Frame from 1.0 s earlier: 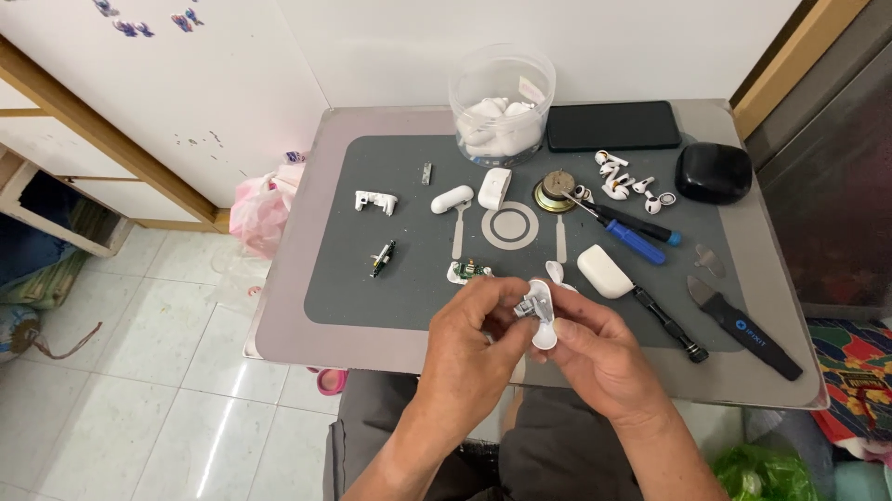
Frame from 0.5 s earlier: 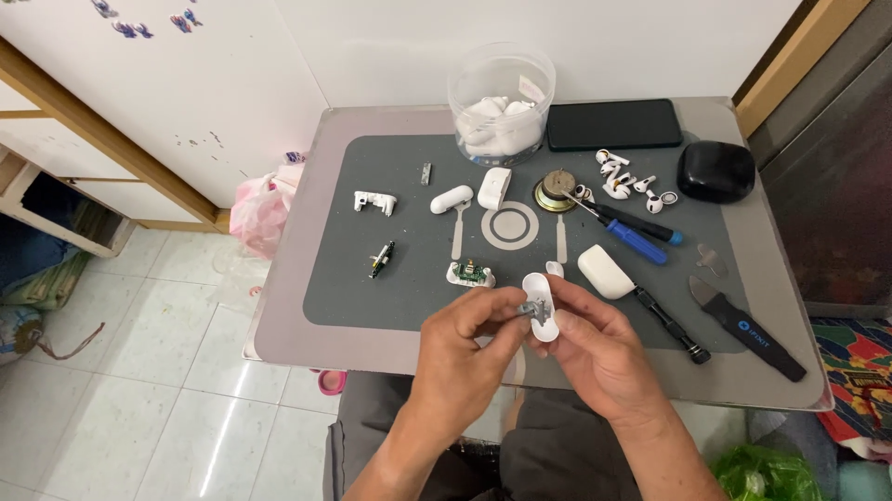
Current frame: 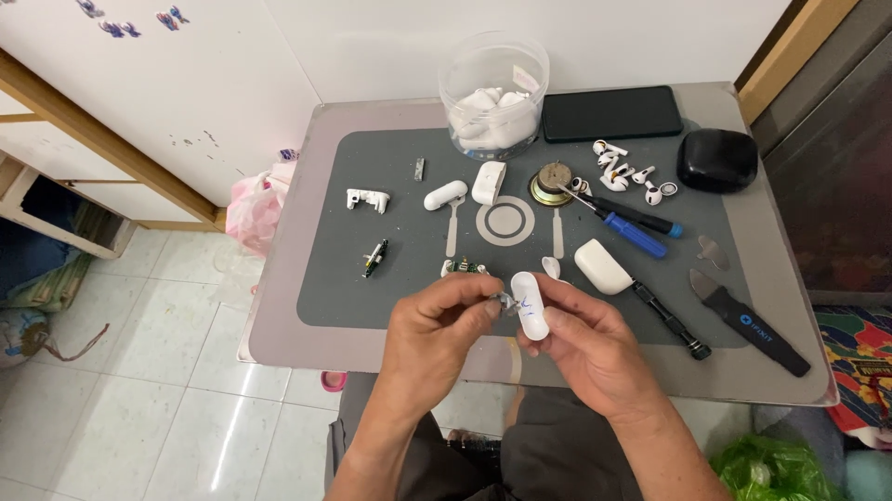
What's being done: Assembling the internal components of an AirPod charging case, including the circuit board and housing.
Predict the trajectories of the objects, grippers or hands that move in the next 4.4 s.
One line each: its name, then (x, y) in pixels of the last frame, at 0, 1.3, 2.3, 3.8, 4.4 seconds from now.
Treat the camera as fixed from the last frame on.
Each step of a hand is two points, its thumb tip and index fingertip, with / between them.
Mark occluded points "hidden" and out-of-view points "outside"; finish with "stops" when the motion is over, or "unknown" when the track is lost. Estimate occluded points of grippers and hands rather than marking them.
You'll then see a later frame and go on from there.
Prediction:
white oval case lid shell: (530, 305) (530, 323) (528, 296) (529, 296) (526, 307)
small gray metal hinge piece: (507, 302) hidden (517, 297) (529, 299) (524, 310)
left hand: (493, 304)/(503, 290) (547, 310)/(558, 292) (514, 295)/(514, 288) (530, 314)/(535, 329) (526, 327)/(529, 319)
right hand: (550, 313)/(525, 276) (544, 312)/(515, 295) (545, 306)/(535, 269) (541, 314)/(532, 280) (534, 317)/(527, 292)

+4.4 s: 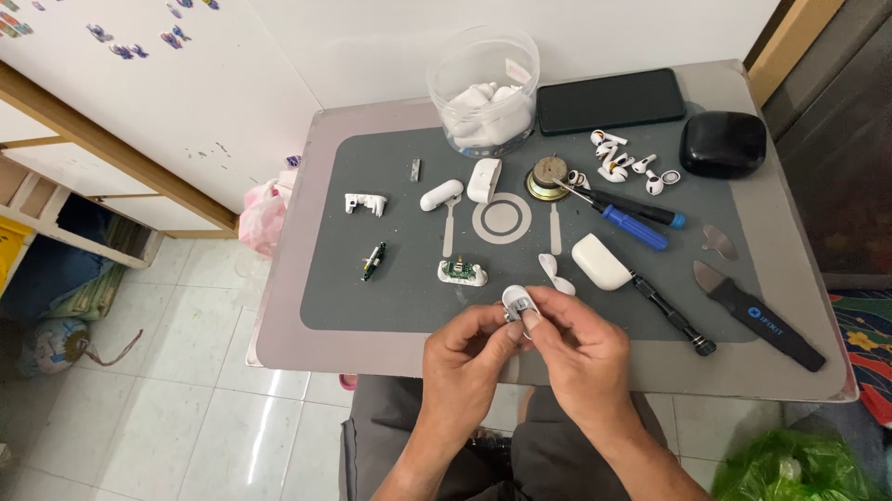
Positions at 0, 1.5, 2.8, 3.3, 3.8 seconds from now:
left hand: (518, 327)/(522, 318) (494, 318)/(509, 321) (526, 330)/(493, 290) (517, 322)/(499, 298) (498, 322)/(502, 292)
right hand: (528, 316)/(522, 291) (537, 320)/(535, 293) (563, 307)/(548, 283) (556, 311)/(540, 287) (551, 312)/(539, 290)

